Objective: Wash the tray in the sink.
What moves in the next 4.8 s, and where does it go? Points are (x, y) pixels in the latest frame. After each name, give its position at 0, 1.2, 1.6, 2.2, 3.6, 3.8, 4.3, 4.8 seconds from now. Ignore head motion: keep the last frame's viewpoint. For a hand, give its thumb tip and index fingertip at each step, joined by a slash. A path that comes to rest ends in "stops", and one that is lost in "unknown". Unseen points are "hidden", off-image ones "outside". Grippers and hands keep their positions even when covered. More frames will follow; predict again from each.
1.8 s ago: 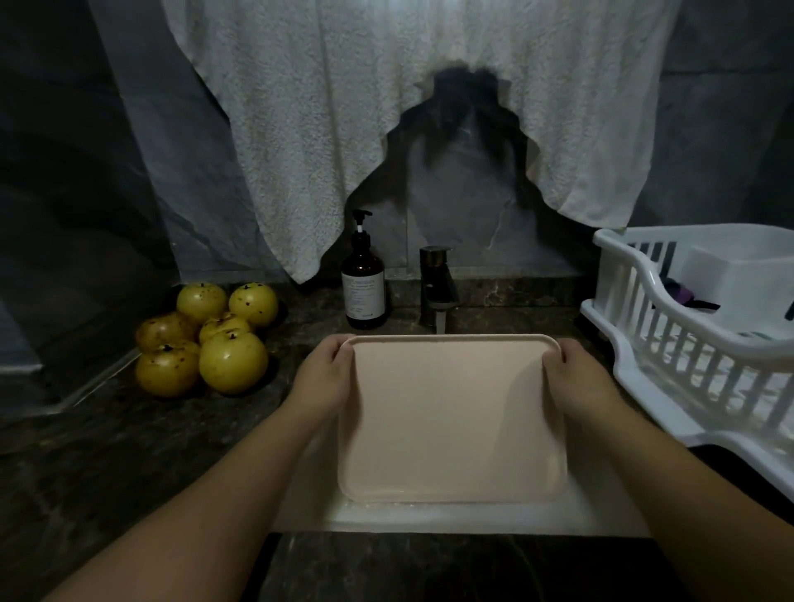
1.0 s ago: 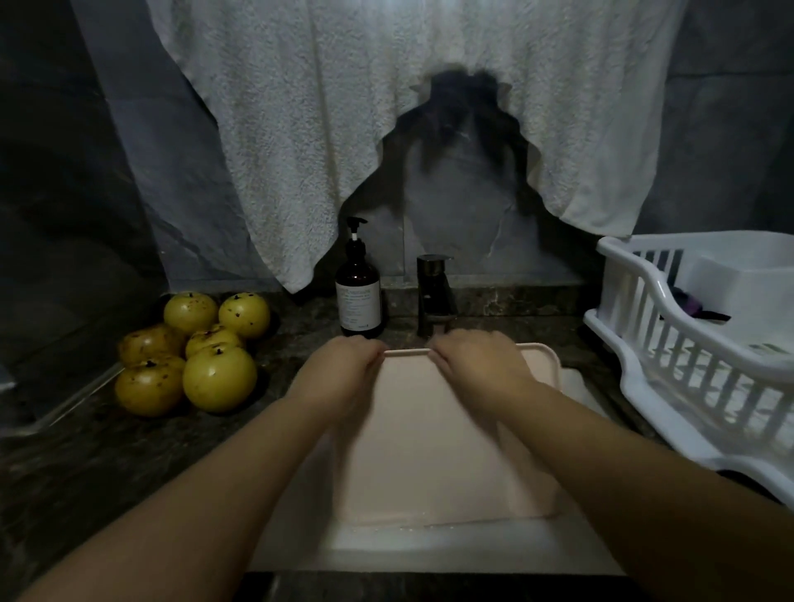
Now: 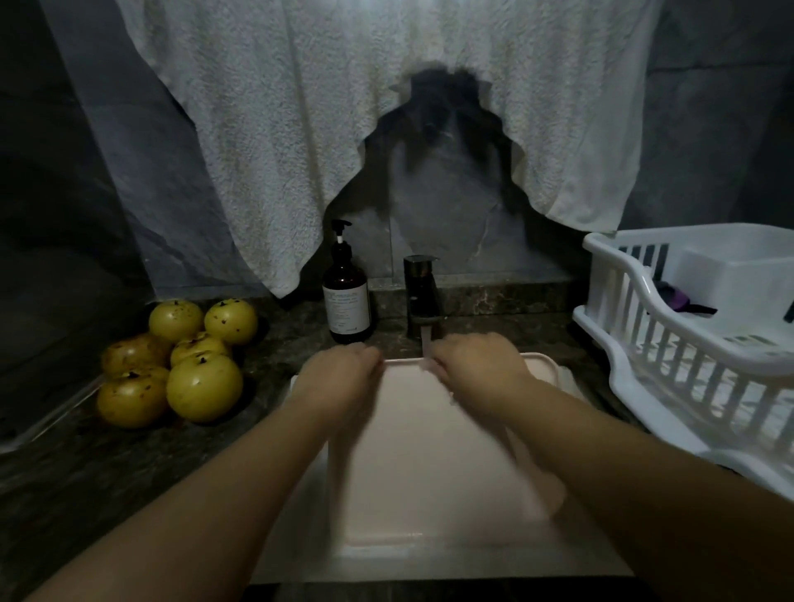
pale pink rectangular tray: (444, 449) (397, 441) (427, 418) (431, 415) (469, 423) (475, 420) (473, 425) (456, 460)
left hand: (375, 362)/(375, 360) (354, 366)/(358, 360) (361, 348)/(368, 346) (365, 357)/(374, 362) (373, 443)/(390, 442) (376, 441)/(394, 442) (368, 437)/(382, 444) (342, 475)/(350, 482)
right hand: (430, 361)/(432, 356) (493, 350)/(498, 356) (498, 305)/(490, 306) (509, 335)/(518, 329) (556, 409)/(547, 373) (560, 404)/(546, 370) (564, 408)/(546, 372) (558, 445)/(537, 403)

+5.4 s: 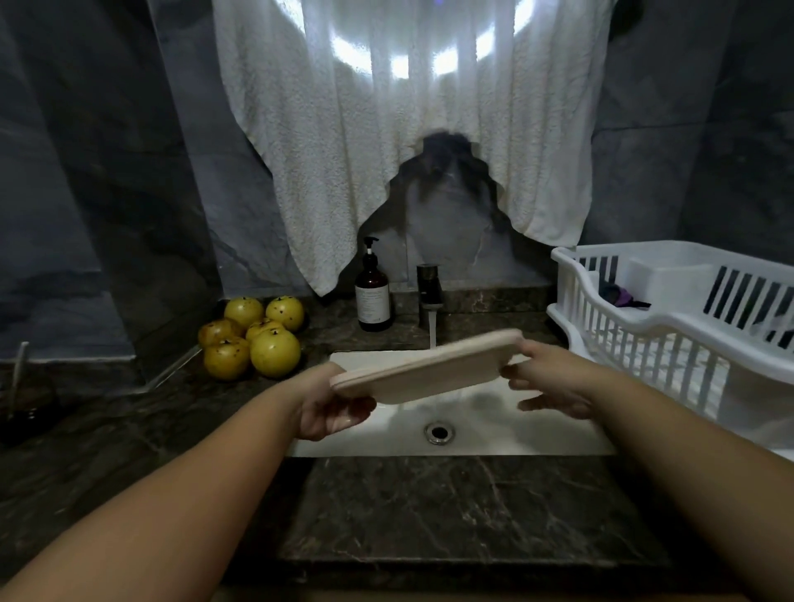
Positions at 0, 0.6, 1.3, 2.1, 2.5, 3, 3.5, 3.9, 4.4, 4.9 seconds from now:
pale pink rectangular tray: (428, 367) (440, 374) (436, 386) (450, 382) (439, 381) (443, 383) (438, 384) (437, 383) (432, 389) (439, 391)
left hand: (358, 391)/(374, 396) (400, 368)/(400, 355) (361, 362)/(367, 377) (362, 348)/(378, 362) (364, 350)/(377, 367) (358, 349)/(375, 365) (355, 347)/(362, 359) (353, 346)/(361, 358) (357, 341)/(364, 355) (364, 340)/(375, 354)
right hand: (501, 369)/(490, 358) (465, 333)/(469, 327) (499, 341)/(506, 340) (368, 368)/(372, 338) (450, 354)/(463, 332) (373, 386)/(369, 356) (442, 288)/(448, 269) (418, 286)/(425, 269) (502, 339)/(517, 329) (518, 344)/(520, 353)

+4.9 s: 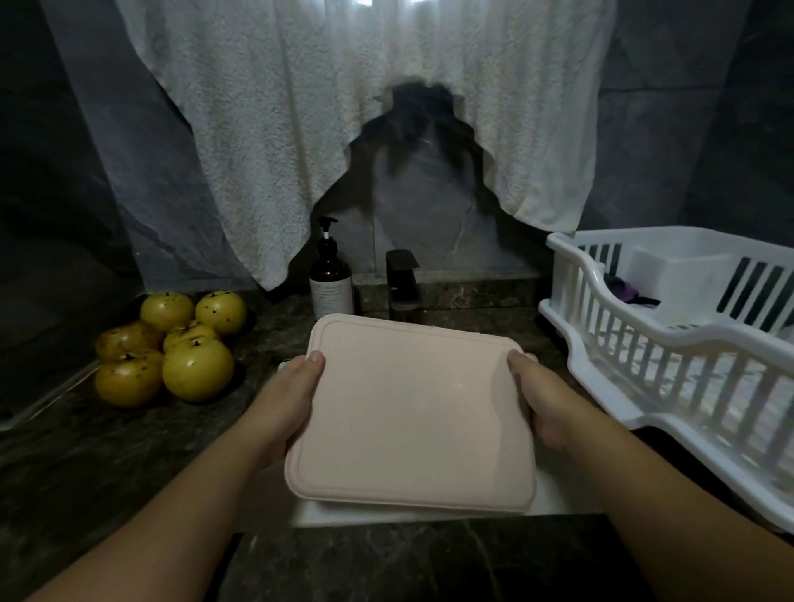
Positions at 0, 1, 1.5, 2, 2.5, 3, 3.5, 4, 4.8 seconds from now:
pale pink rectangular tray: (413, 412) (413, 400) (392, 411) (375, 401) (383, 392) (389, 395) (396, 399) (412, 385) (425, 409)
left hand: (317, 350)/(333, 366) (316, 357)/(327, 358) (303, 363)/(308, 367) (296, 356)/(307, 361) (292, 353)/(306, 359) (298, 354)/(300, 360) (304, 357)/(305, 364) (298, 353)/(311, 365) (304, 349)/(324, 377)
right hand: (509, 352)/(509, 360) (516, 337)/(511, 337) (474, 353)/(473, 347) (336, 226)/(329, 254) (323, 221)/(318, 228) (325, 230)/(318, 230) (323, 230)/(308, 241) (288, 419)/(305, 358) (312, 389)/(322, 344)

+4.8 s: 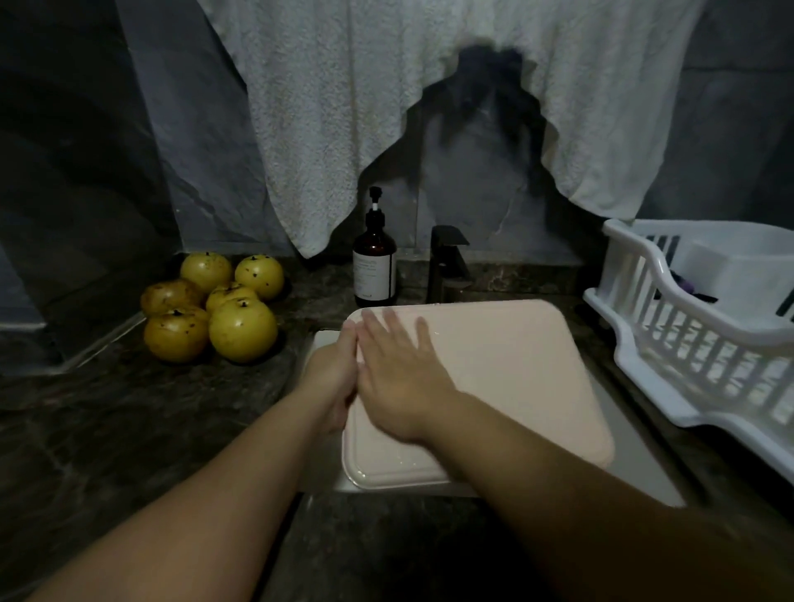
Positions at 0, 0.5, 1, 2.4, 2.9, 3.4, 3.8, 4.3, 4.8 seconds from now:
pale pink rectangular tray: (469, 389) (467, 406) (466, 399) (458, 376) (459, 394) (464, 382) (468, 382) (468, 355) (483, 358)
left hand: (350, 319)/(368, 348) (356, 323)/(372, 351) (358, 321)/(371, 348) (341, 319)/(354, 345) (364, 309)/(376, 338) (372, 300)/(392, 322) (372, 298)/(394, 318) (398, 304)/(371, 307) (481, 324)/(464, 314)
right hand: (359, 360)/(367, 315) (364, 355)/(378, 316) (401, 349)/(428, 312) (337, 395)/(344, 343) (449, 342)/(469, 304) (419, 268)/(426, 286) (471, 266)/(474, 295) (483, 266)/(493, 296) (501, 224)/(507, 255)

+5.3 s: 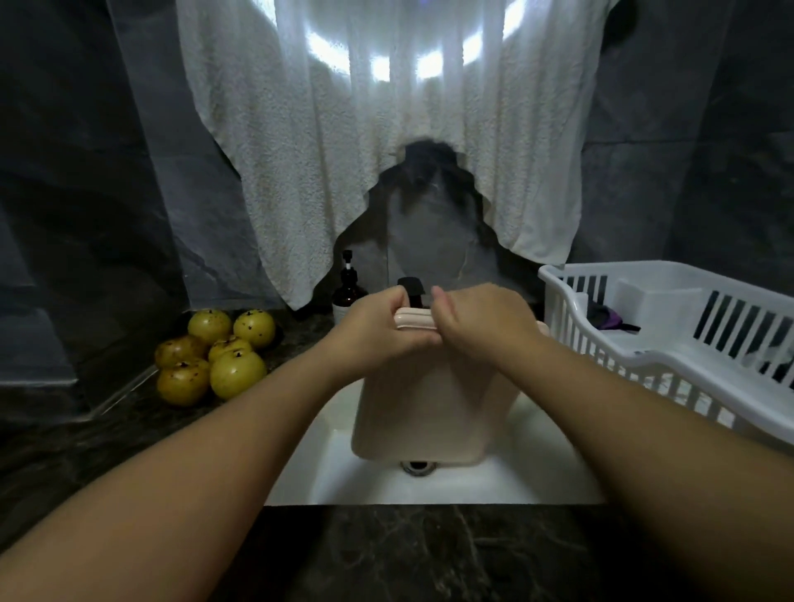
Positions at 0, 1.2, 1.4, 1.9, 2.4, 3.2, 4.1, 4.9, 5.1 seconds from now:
pale pink rectangular tray: (437, 387) (444, 412) (452, 397) (458, 391) (462, 375) (427, 373) (406, 358) (373, 429) (421, 420)
left hand: (431, 337)/(397, 323) (363, 322)/(367, 327) (361, 306)/(369, 318) (345, 317)/(360, 325) (345, 308)/(361, 320) (326, 294)/(339, 313) (292, 342)/(307, 368) (253, 402)/(274, 409) (291, 386)/(319, 393)
right hand: (433, 287)/(445, 313) (425, 298)/(428, 311) (400, 294)/(413, 310) (376, 321)/(379, 308) (402, 306)/(429, 266) (417, 334)/(427, 284) (410, 367)/(416, 359) (356, 451)/(354, 383) (309, 413)/(336, 352)

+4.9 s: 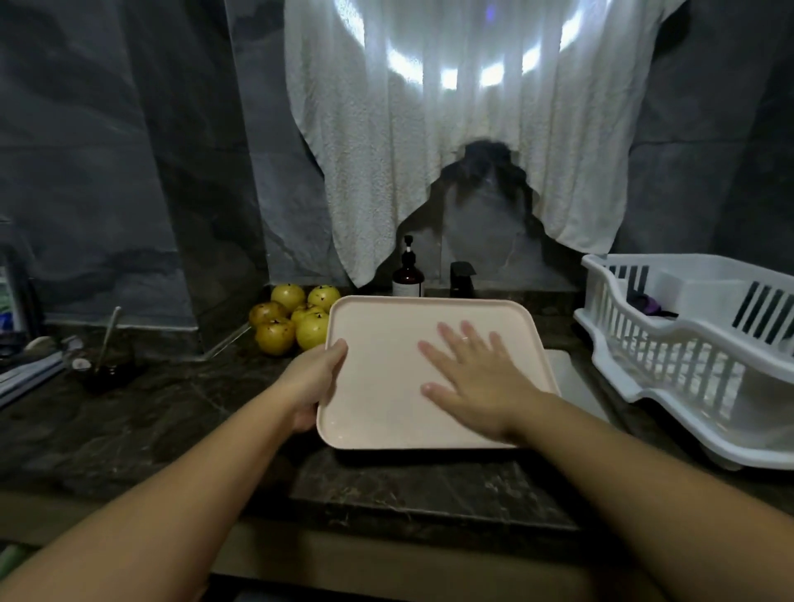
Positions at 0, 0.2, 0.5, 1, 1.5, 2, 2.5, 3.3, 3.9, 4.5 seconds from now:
pale pink rectangular tray: (435, 372) (476, 366) (467, 372) (480, 360) (461, 363) (442, 371) (477, 370) (453, 382) (463, 380) (467, 381)
left hand: (344, 343)/(358, 351) (374, 332)/(394, 341) (366, 334)/(387, 345) (379, 319)/(403, 333) (367, 330)/(389, 348) (353, 335)/(375, 354) (386, 336)/(405, 355) (366, 366)/(369, 371) (387, 357)/(395, 361) (388, 355)/(396, 360)
right hand: (425, 383)/(421, 335) (388, 353)/(407, 311) (439, 349)/(452, 307) (398, 337)/(406, 299) (488, 333)/(504, 300) (465, 338)/(475, 304) (434, 348)/(446, 314) (545, 361)/(538, 354) (469, 283)/(467, 282) (466, 284)/(469, 268)

